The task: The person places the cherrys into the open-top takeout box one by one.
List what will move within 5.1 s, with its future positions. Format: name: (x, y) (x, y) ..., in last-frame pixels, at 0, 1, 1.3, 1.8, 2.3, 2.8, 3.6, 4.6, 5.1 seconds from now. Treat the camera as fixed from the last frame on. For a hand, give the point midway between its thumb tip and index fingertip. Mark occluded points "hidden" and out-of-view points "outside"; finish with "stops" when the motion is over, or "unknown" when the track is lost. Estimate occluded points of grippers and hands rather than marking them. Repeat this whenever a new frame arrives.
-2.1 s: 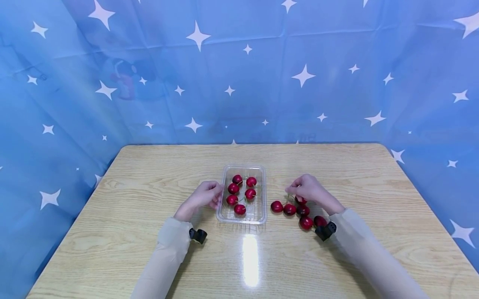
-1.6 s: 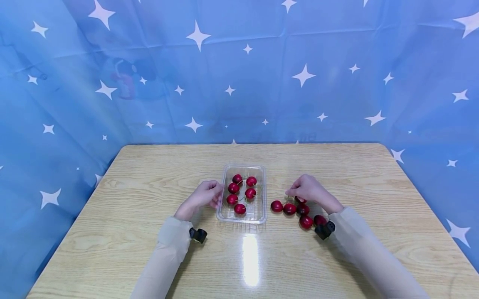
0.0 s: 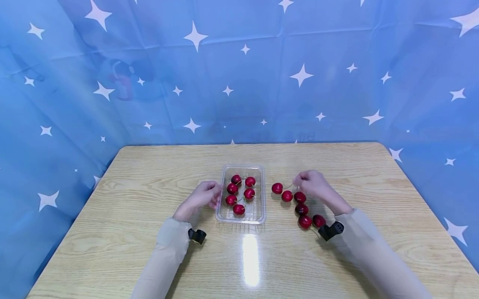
pair of red cherries: (282, 192) (278, 179) (272, 179) (263, 181) (253, 186) (249, 194) (246, 198) stops
right hand: (301, 183) (300, 172) (295, 172) (283, 173) (273, 177) (267, 185) (262, 187) (278, 178) (290, 178)

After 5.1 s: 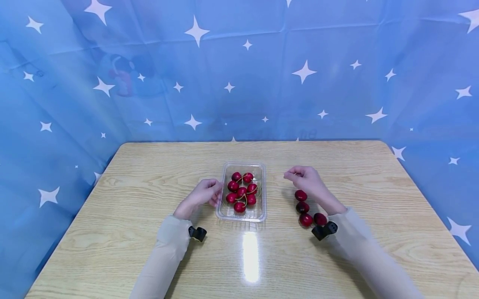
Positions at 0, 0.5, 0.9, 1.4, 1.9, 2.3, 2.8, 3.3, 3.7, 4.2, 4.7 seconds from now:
pair of red cherries: (302, 201) (302, 201) (302, 201) (302, 201) (302, 201) (302, 201) (302, 202) (299, 197) (298, 196) (298, 195) (294, 190)
right hand: (291, 176) (301, 177) (308, 178) (317, 182) (322, 191) (321, 197) (321, 198) (323, 198) (323, 195) (322, 191) (320, 187)

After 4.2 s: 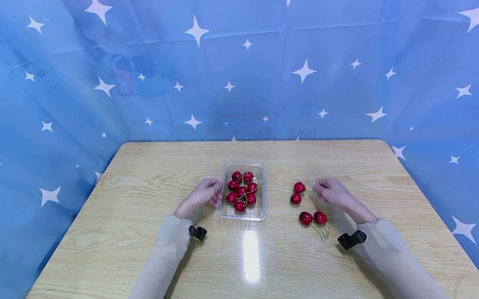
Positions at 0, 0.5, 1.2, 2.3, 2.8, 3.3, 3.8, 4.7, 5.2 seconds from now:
pair of red cherries: (298, 194) (294, 189) (289, 185) (277, 182) (269, 183) (259, 185) (246, 191) (238, 201) (237, 202)
right hand: (322, 190) (320, 186) (314, 183) (302, 179) (293, 179) (283, 181) (269, 186) (257, 195) (257, 195)

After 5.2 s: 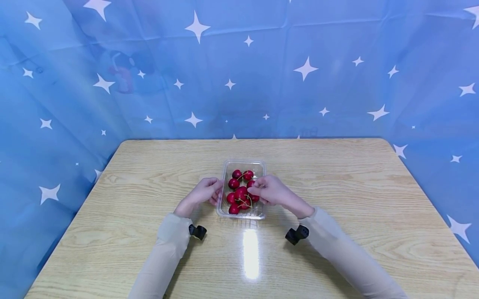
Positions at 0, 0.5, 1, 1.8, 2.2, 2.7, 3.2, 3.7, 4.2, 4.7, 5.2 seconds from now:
right hand: (257, 194) (266, 190) (272, 189) (285, 187) (294, 187) (304, 189) (313, 192) (325, 200) (338, 218) (336, 235) (330, 234)

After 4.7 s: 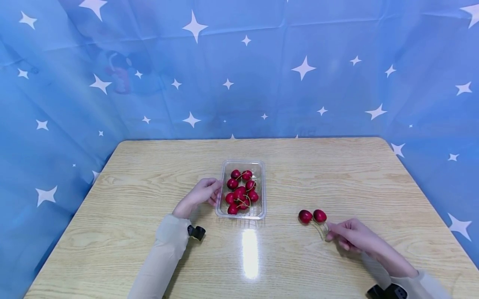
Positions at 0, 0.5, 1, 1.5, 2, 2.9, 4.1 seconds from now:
pair of red cherries: (312, 216) (312, 215) (311, 214) (310, 213) (299, 202) (281, 190) hidden
right hand: (335, 234) (329, 233) (332, 228) (335, 223) (326, 211) (308, 197) unknown

